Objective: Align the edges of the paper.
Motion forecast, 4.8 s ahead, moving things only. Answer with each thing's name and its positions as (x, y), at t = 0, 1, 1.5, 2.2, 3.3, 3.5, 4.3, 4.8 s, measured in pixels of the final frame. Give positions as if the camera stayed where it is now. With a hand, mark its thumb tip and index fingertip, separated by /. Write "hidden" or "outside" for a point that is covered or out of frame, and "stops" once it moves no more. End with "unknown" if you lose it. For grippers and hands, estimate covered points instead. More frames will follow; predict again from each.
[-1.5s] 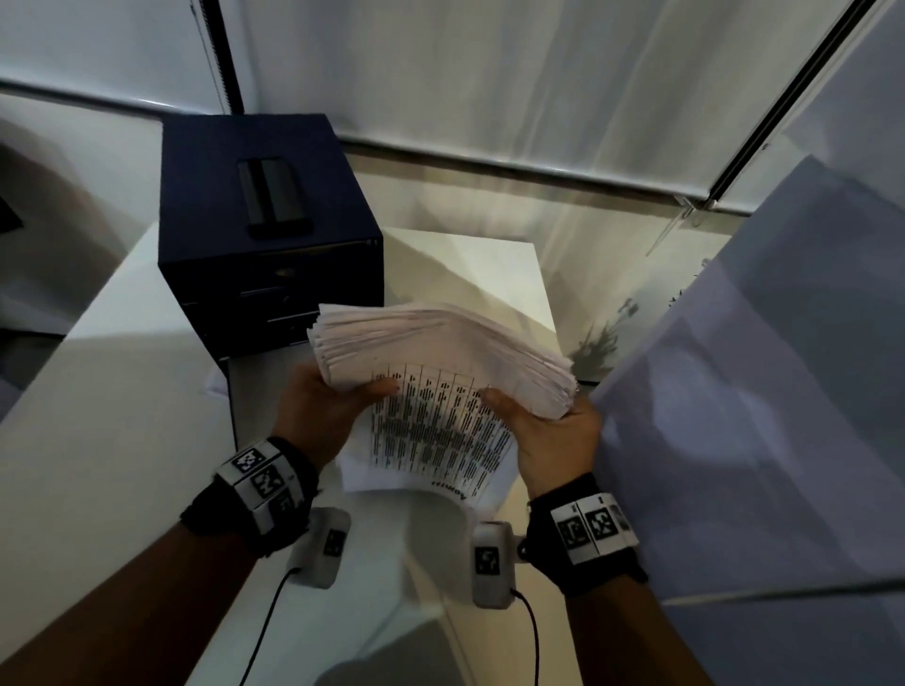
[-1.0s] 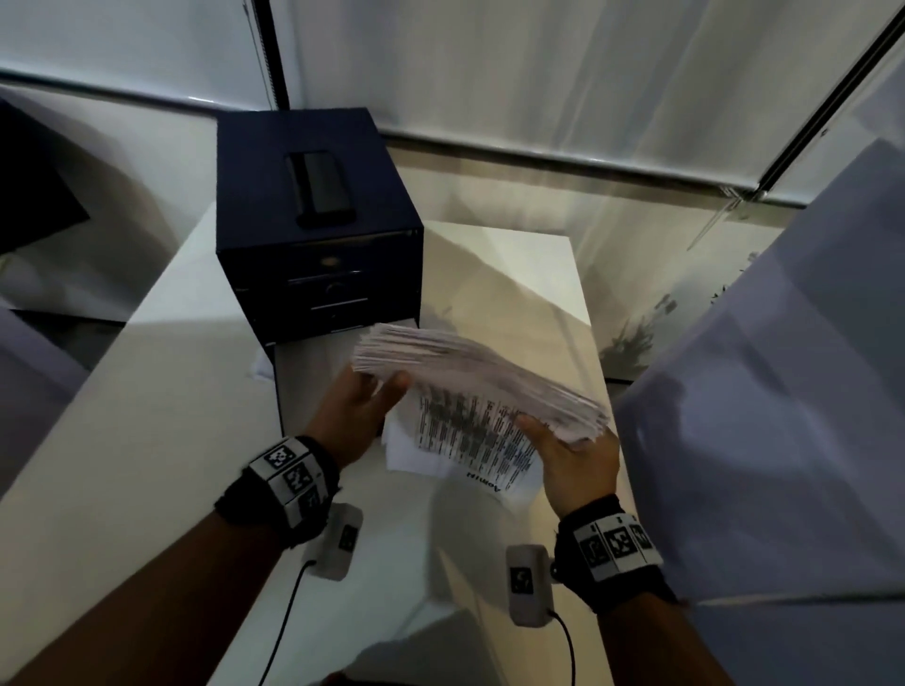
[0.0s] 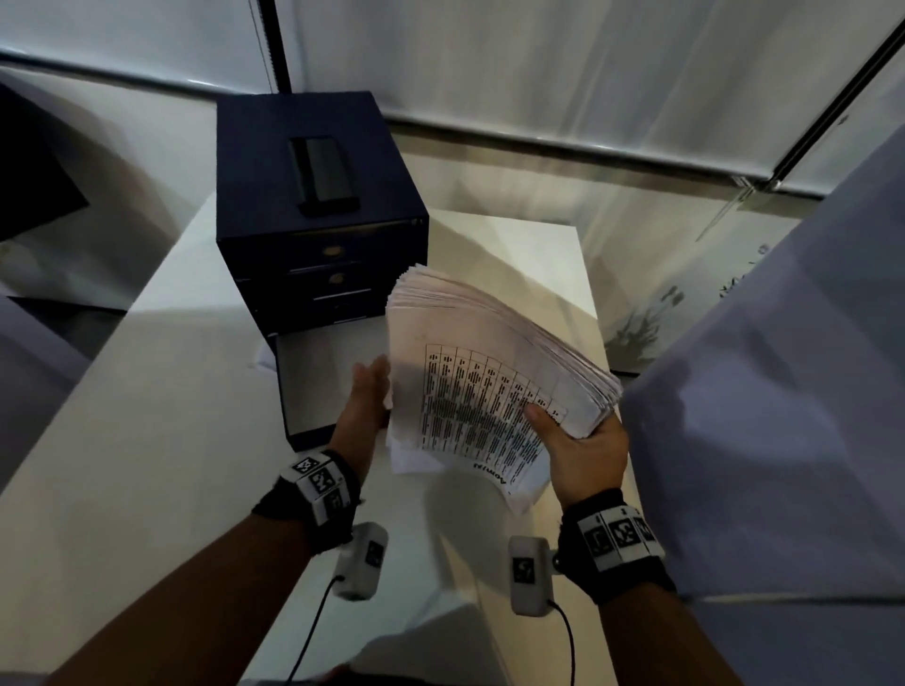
stack of printed paper: (484, 396) (502, 399) (508, 402) stops
left hand: (363, 360)/(402, 360) (446, 361)/(435, 319) (451, 289)/(438, 262) (458, 302)/(459, 298) (438, 299)/(456, 300) (455, 304)/(464, 301) (463, 306)/(464, 296) (472, 356)/(457, 306)
right hand: (527, 411)/(557, 384) (542, 424)/(565, 388) (556, 416)/(576, 389) (559, 414)/(575, 388) (626, 364)/(620, 362) (614, 363)/(634, 355) (587, 379)/(613, 362) (566, 383)/(589, 367)

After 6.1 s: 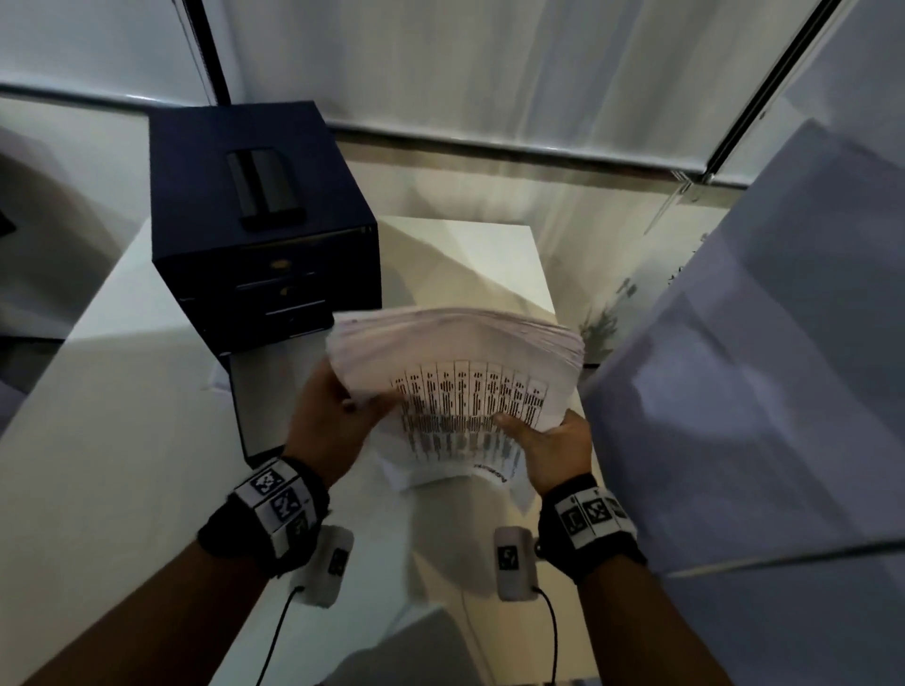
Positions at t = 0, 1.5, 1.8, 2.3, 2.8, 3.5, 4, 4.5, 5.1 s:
stack of printed paper: (455, 393) (470, 386) (452, 377) (447, 389) (445, 377) (443, 390) (433, 375) (454, 375) (439, 351)
left hand: (402, 390)/(381, 345) (410, 381)/(369, 296) (402, 367)/(390, 334) (351, 332)/(356, 333) (373, 301)/(372, 280) (408, 384)/(381, 325) (402, 394)/(396, 337) (409, 375)/(407, 341) (386, 330)/(364, 299)
right hand: (500, 420)/(513, 397) (534, 380)/(549, 361) (519, 387)/(534, 361) (570, 338)/(566, 334) (570, 327)/(582, 309) (528, 338)/(575, 322) (523, 320)/(584, 301) (569, 303)/(581, 286) (516, 340)/(553, 313)

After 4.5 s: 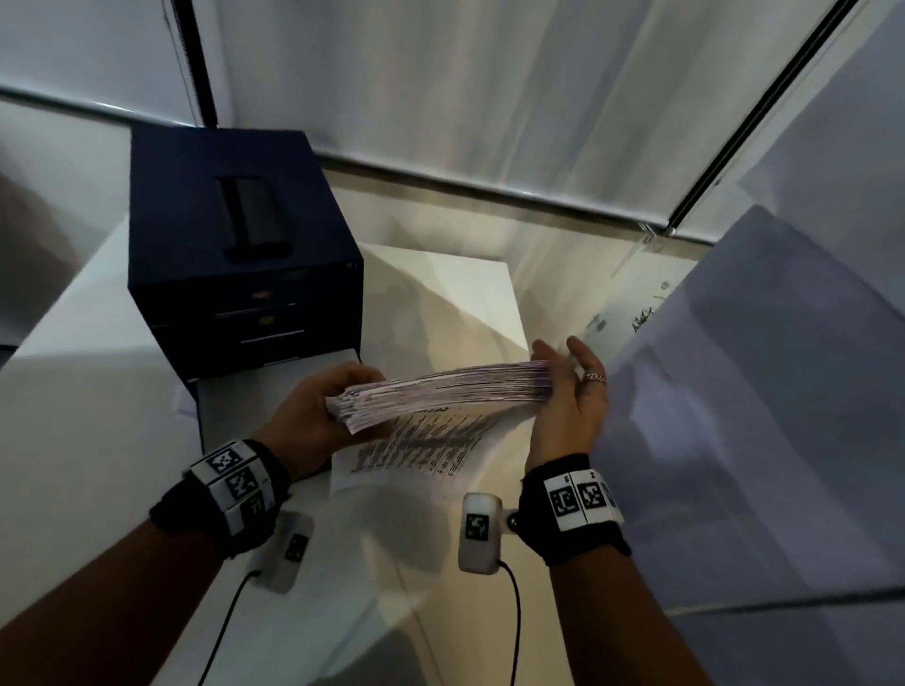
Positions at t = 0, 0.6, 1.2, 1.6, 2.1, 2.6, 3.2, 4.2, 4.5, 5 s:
stack of printed paper: (437, 421) (424, 399) (411, 433) (410, 429) (415, 426) (405, 419) stops
left hand: (394, 423)/(391, 387) (371, 375)/(352, 345) (366, 446)/(356, 399) (363, 439)/(358, 391) (362, 423)/(362, 386) (349, 402)/(359, 378) (344, 410)/(327, 359) (358, 381)/(340, 342) (339, 352)/(319, 316) (354, 328)/(359, 325)
right hand: (549, 355)/(560, 339) (499, 391)/(536, 368) (523, 381)/(537, 361) (529, 369)/(532, 353) (528, 359)/(552, 343) (494, 373)/(538, 347) (471, 441)/(523, 385) (467, 424)/(492, 390) (459, 442)/(482, 408) (456, 438)/(497, 389)

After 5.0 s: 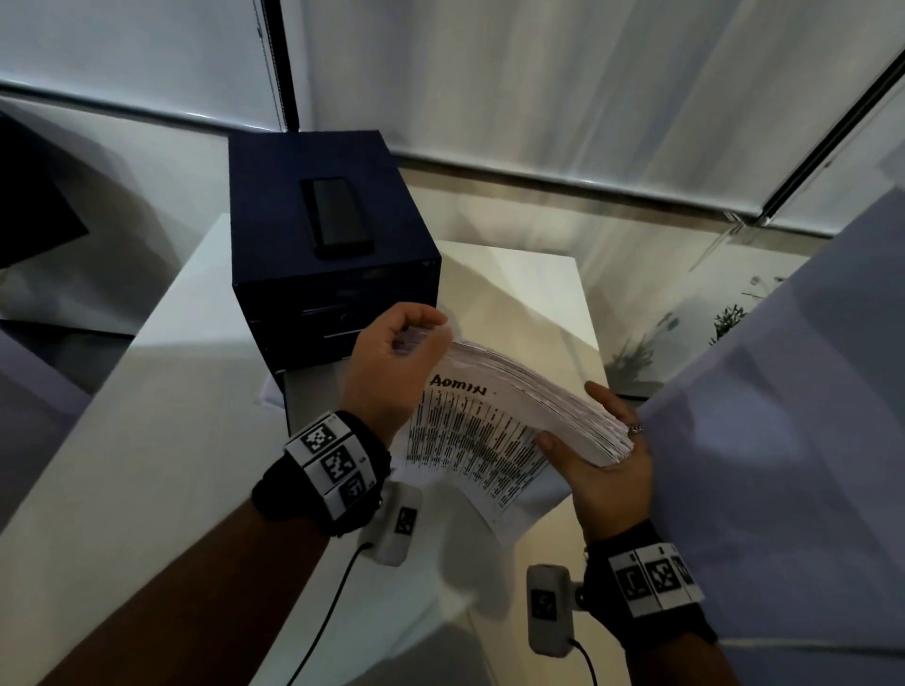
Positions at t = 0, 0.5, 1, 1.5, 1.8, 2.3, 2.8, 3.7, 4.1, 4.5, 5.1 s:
stack of printed paper: (486, 429) (488, 426) (488, 430) (492, 428) (490, 429) (490, 434) (498, 432) (517, 441) (516, 433) (511, 431) (518, 447)
left hand: (441, 330)/(445, 327) (406, 310)/(415, 299) (366, 336)/(429, 320) (379, 348)/(413, 328) (438, 328)/(436, 301) (454, 319)/(449, 327) (411, 322)/(432, 289) (478, 453)/(446, 365) (474, 436)/(455, 371) (477, 410)/(472, 382) (475, 450)/(471, 406)
right hand: (539, 443)/(586, 395) (538, 440)/(582, 391) (544, 456)/(566, 424) (533, 465)/(563, 424) (543, 463)/(566, 434) (545, 456)/(569, 435) (591, 437)/(609, 405) (566, 450)/(609, 403) (567, 431)/(617, 393) (556, 426)/(581, 403) (656, 390)/(670, 367)

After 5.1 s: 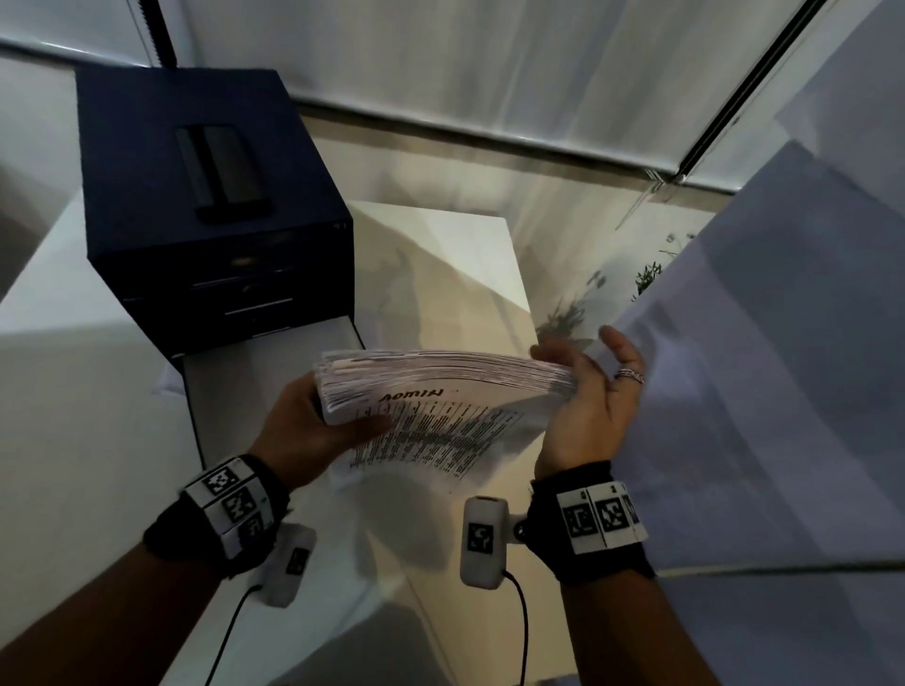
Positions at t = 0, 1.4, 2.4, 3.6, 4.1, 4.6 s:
stack of printed paper: (438, 420) (428, 386) (414, 400) (429, 389) (441, 411) (439, 412)
left hand: (394, 427)/(388, 381) (374, 361)/(346, 342) (254, 348)/(287, 297) (377, 391)/(372, 355) (379, 370)/(350, 327) (392, 349)/(389, 337)
right hand: (574, 351)/(586, 328) (460, 413)/(490, 385) (461, 426)/(483, 387) (476, 397)/(492, 370) (527, 377)/(551, 359) (520, 359)/(557, 339)

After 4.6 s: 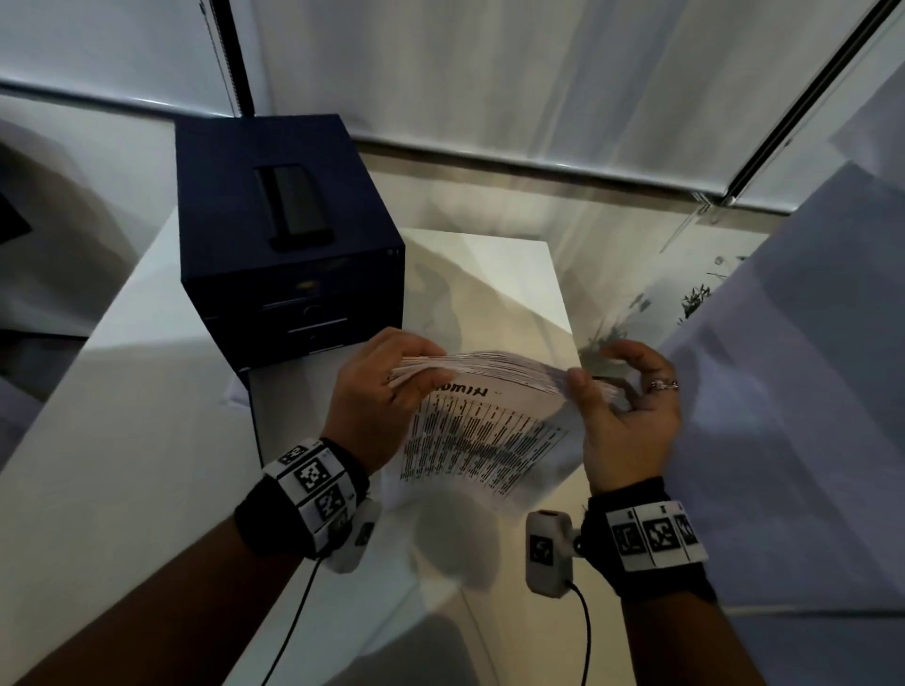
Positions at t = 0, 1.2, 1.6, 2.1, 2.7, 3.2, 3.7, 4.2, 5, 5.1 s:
left hand: (444, 365)/(440, 354) (437, 394)/(409, 327) (419, 400)/(413, 371) (375, 375)/(394, 348) (431, 383)/(417, 347) (431, 361)/(422, 353) (442, 435)/(427, 398) (446, 440)/(432, 403) (424, 349)/(428, 332) (426, 346)/(430, 340)
right hand: (566, 378)/(603, 359) (553, 423)/(596, 374) (519, 436)/(535, 409) (513, 455)/(541, 411) (517, 445)/(535, 419) (575, 386)/(593, 381) (520, 444)/(545, 413) (512, 463)/(535, 434) (590, 388)/(595, 382) (601, 388)/(598, 382)

